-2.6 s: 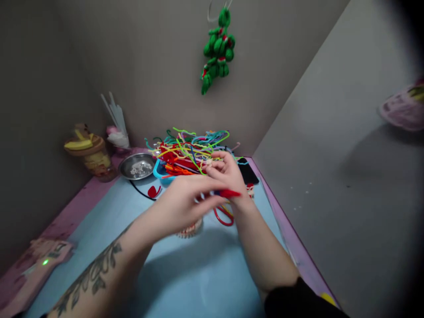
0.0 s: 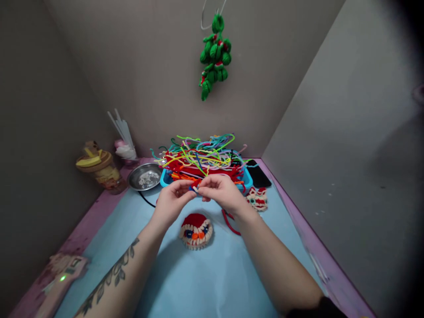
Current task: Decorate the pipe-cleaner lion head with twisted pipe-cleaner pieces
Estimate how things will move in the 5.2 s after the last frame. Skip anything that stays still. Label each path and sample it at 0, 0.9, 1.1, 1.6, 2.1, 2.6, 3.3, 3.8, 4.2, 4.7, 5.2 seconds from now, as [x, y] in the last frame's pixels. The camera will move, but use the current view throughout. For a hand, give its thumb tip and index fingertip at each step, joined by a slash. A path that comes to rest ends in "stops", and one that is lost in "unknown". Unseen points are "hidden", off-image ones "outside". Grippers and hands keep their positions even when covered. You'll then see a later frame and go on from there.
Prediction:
right hand: [196, 191]/[199, 190] [196, 189]/[202, 183] [196, 188]/[198, 182] [196, 189]/[198, 183] [196, 190]/[196, 186] [195, 190]/[192, 177] [197, 186]/[197, 178] [197, 186]/[199, 181] [199, 191]/[198, 186] stops

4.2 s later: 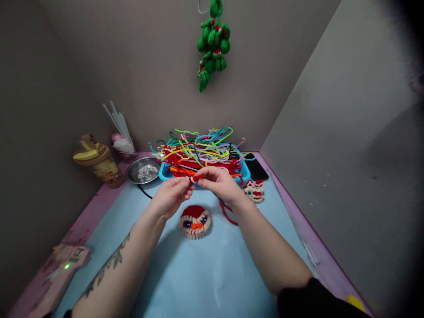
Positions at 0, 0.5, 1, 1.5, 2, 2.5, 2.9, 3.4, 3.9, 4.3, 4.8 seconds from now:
small red, white and blue twisted pipe-cleaner piece: [193, 179] [193, 177] [194, 177] [194, 177] [193, 177] [192, 181] [194, 177] [197, 183] [196, 189] [191, 178] [191, 176]
left hand: [193, 180]/[193, 184] [192, 179]/[192, 182] [193, 180]/[195, 179] [194, 183]/[193, 179] [194, 181]/[195, 180] [189, 183]/[193, 180] [193, 181]/[193, 182] [197, 186]/[194, 194] [196, 195]/[197, 199] [191, 178]/[191, 179] [191, 179]/[191, 177]

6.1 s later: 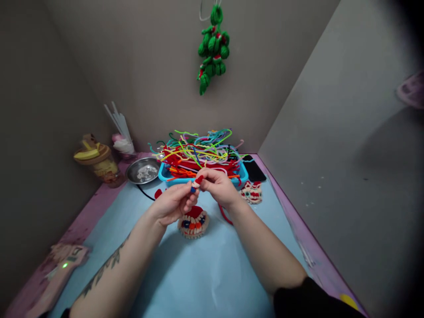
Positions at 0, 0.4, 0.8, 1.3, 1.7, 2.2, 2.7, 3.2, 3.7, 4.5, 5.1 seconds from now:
small red, white and blue twisted pipe-cleaner piece: [197, 184] [193, 177] [192, 176] [193, 177] [193, 177] [194, 178] [199, 181] [193, 177] [195, 181] [195, 186] [189, 182]
left hand: [197, 184]/[197, 193] [191, 176]/[195, 184] [189, 176]/[191, 181] [192, 177]/[192, 181] [193, 178]/[192, 183] [194, 178]/[193, 184] [197, 183]/[196, 195] [195, 181]/[191, 178] [196, 185]/[194, 185] [194, 189]/[195, 191] [189, 186]/[191, 182]
right hand: [198, 181]/[196, 185] [200, 174]/[201, 171] [197, 181]/[189, 177] [197, 181]/[191, 180] [197, 181]/[191, 178] [197, 181]/[193, 181] [199, 182]/[199, 184] [194, 180]/[194, 176] [195, 180]/[195, 181] [196, 184]/[199, 189] [192, 183]/[195, 191]

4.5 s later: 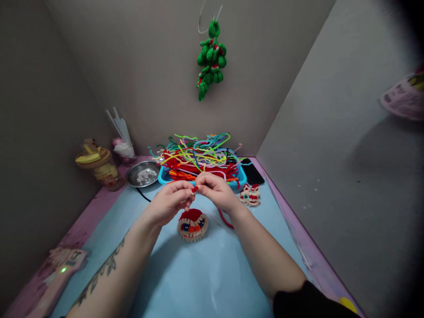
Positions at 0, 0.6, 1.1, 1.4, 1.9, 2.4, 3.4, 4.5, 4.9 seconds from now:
small red, white and blue twisted pipe-cleaner piece: [195, 189] [189, 185] [188, 180] [193, 182] [194, 185] [195, 190] [199, 199] [198, 183] [197, 184]
left hand: [194, 192]/[194, 194] [189, 189]/[191, 185] [188, 184]/[190, 180] [193, 183]/[193, 184] [196, 187]/[196, 191] [195, 187]/[197, 192] [201, 197]/[199, 202] [201, 187]/[201, 187] [197, 185]/[197, 187]
right hand: [196, 187]/[198, 191] [192, 186]/[194, 193] [189, 183]/[195, 187] [195, 183]/[198, 183] [197, 184]/[195, 185] [199, 186]/[200, 187] [204, 196]/[203, 195] [203, 177]/[198, 179] [204, 173]/[198, 174]

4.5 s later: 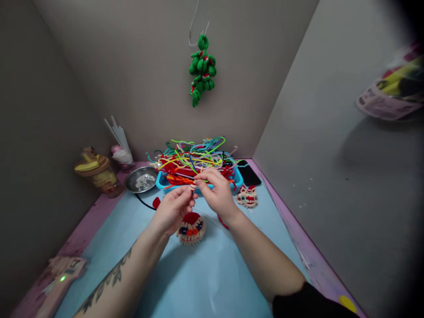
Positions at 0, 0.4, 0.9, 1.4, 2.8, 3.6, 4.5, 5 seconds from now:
left hand: [195, 190]/[197, 191] [193, 189]/[193, 191] [196, 192]/[197, 189] [198, 194]/[190, 190] [193, 191]/[194, 186] [193, 188]/[191, 184] [193, 193]/[192, 189] [193, 196]/[193, 192]
right hand: [198, 181]/[193, 182] [198, 177]/[193, 178] [199, 177]/[196, 181] [196, 180]/[194, 181] [195, 188]/[194, 183] stops

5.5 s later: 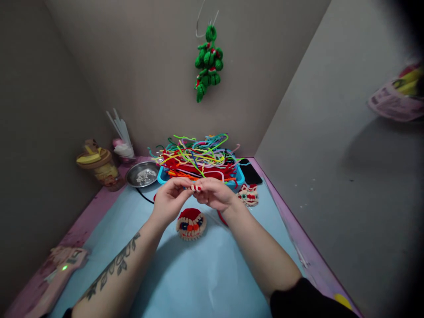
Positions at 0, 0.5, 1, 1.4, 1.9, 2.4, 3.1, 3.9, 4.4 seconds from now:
small red, white and blue twisted pipe-cleaner piece: [195, 188] [189, 179] [193, 191] [188, 178] [184, 180] [184, 180] [188, 180] stops
left hand: [195, 189]/[191, 187] [189, 182]/[185, 178] [193, 195]/[189, 192] [189, 183]/[184, 179] [187, 182]/[180, 177] [187, 182]/[182, 178] [186, 181]/[182, 185] [189, 187]/[189, 181] [187, 186]/[188, 176]
right hand: [198, 189]/[197, 190] [191, 181]/[193, 184] [199, 190]/[201, 191] [192, 182]/[193, 179] [194, 185]/[185, 183] [191, 186]/[184, 182] [193, 182]/[192, 177] [194, 184]/[191, 182] [192, 184]/[191, 182]

